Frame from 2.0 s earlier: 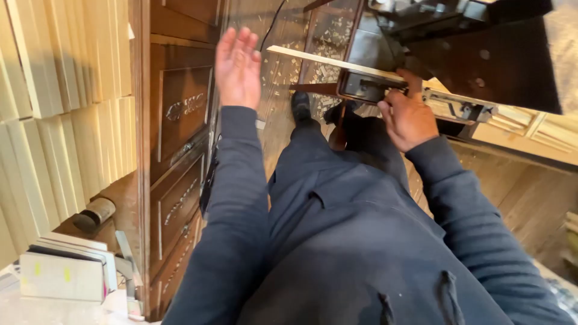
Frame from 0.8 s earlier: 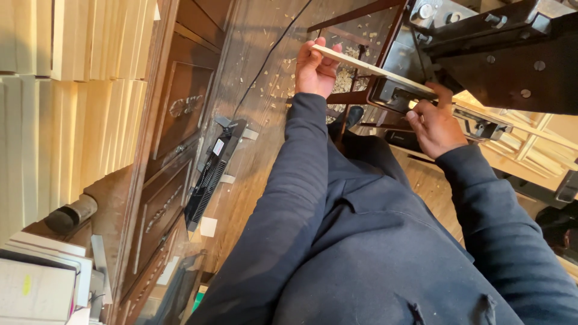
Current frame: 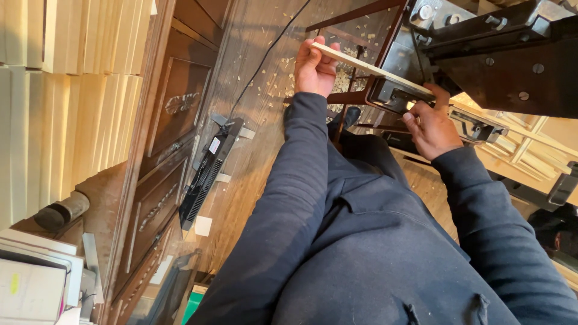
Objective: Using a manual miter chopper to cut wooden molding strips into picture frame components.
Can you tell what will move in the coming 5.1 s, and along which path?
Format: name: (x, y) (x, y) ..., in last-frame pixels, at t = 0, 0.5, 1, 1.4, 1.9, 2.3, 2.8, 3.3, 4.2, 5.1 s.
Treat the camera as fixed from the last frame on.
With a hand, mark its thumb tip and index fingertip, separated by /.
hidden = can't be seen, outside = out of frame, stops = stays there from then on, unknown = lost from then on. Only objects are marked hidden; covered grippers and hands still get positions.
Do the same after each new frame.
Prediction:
short wooden molding strip: (374, 70) (377, 67) (389, 68) (383, 61) (389, 59) (384, 64) (382, 67) (387, 65) stops
left hand: (312, 51)/(309, 41) (312, 49)/(309, 39) (461, 55)/(468, 49) (429, 79)/(428, 74) (431, 77)/(427, 72) (415, 75)/(409, 70) (408, 73)/(410, 70) (415, 73)/(416, 69) (416, 74)/(417, 67) (417, 74)/(422, 65)
right hand: (407, 116)/(411, 115) (410, 114)/(416, 112) (421, 114)/(426, 114) (419, 108)/(425, 106) (453, 135)/(450, 132) (457, 157)/(451, 148) (511, 135)/(507, 122) (519, 111)/(524, 100) (484, 113)/(484, 107) (492, 104)/(493, 100)

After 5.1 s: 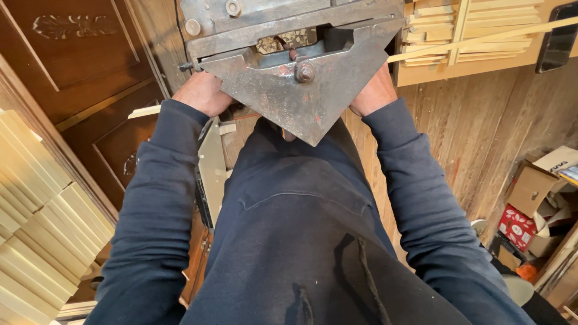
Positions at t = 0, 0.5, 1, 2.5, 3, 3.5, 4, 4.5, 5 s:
short wooden molding strip: (201, 101) (201, 100) (198, 101) (203, 94) (201, 93) (195, 90) (198, 91) stops
left hand: (240, 90)/(247, 70) (240, 88)/(246, 69) (232, 89)/(241, 68) (250, 87)/(251, 77) (248, 86)/(249, 72) (247, 82)/(244, 65) stops
right hand: (338, 75)/(339, 67) (336, 75)/(338, 68) (335, 79)/(338, 71) (337, 73)/(354, 50) (341, 75)/(349, 56) (335, 61)/(344, 48) (340, 61)/(343, 38) (341, 63)/(342, 47) (339, 66)/(340, 50)

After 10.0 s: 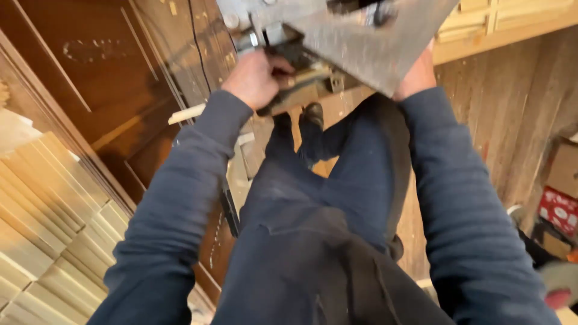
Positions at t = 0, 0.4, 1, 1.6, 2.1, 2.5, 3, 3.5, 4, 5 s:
small wooden block: hidden hidden hidden hidden (337, 103) (333, 104) (357, 118) (350, 128) (335, 130) (314, 118)
left hand: (289, 81)/(288, 69) (287, 80)/(286, 67) (287, 89)/(286, 79) (289, 88)/(292, 79) (294, 85)/(294, 75) (295, 88)/(295, 76) (295, 86)/(292, 75) (296, 85)/(291, 74) (293, 86)/(296, 74) (283, 94)/(279, 84)
right hand: (377, 51)/(382, 24) (384, 65)/(378, 41) (393, 53)/(381, 36) (420, 42)/(421, 27) (351, 115)/(343, 113) (357, 78)/(343, 98) (365, 129)/(363, 116) (357, 140)/(344, 115) (320, 119)/(327, 113) (302, 117)/(309, 110)

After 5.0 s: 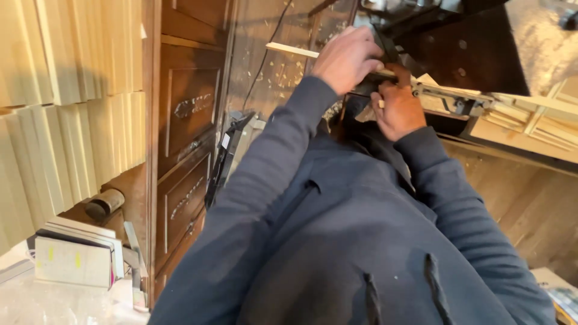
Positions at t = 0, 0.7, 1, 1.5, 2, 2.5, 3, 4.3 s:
short wooden molding strip: (336, 60) (336, 62) (339, 59) (341, 55) (344, 46) (352, 41) (352, 46) (378, 44)
small wooden block: (381, 104) (379, 94) (381, 91) (386, 97) (381, 94) (389, 86) (396, 85) (404, 74)
left hand: (378, 63)/(378, 55) (279, 53)/(276, 46) (281, 53)/(279, 46) (232, 52)/(236, 41) (383, 50)/(383, 45) (386, 54)/(386, 53) (374, 58)/(371, 58) (367, 47)/(346, 47)
right hand: (373, 98)/(380, 96) (376, 102)/(383, 106) (379, 98)/(386, 104) (379, 97)/(385, 98) (382, 93)/(386, 84) (389, 79)/(396, 71) (399, 77)/(404, 59) (413, 58)/(413, 47)

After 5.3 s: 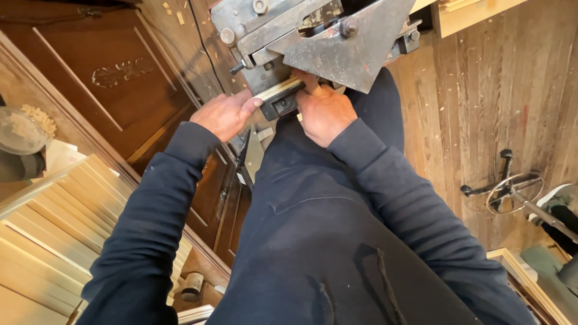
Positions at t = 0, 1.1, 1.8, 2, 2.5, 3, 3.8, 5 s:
short wooden molding strip: (271, 92) (271, 96) (271, 96) (272, 95) (273, 89) (240, 105) (249, 182) (364, 182)
small wooden block: (300, 117) (300, 120) (301, 121) (302, 120) (300, 116) (299, 115) (324, 161) (408, 176)
left hand: (259, 102)/(246, 109) (258, 103)/(245, 110) (261, 102)/(246, 109) (261, 103)/(246, 109) (260, 104)/(247, 109) (223, 112)/(213, 124) (233, 189)/(266, 204) (346, 192)/(335, 195)
right hand: (302, 112)/(304, 103) (303, 113)/(304, 104) (304, 114)/(305, 106) (303, 114)/(306, 106) (304, 110)/(307, 103) (304, 109)/(303, 102) (314, 158)/(299, 142) (402, 164)/(394, 173)

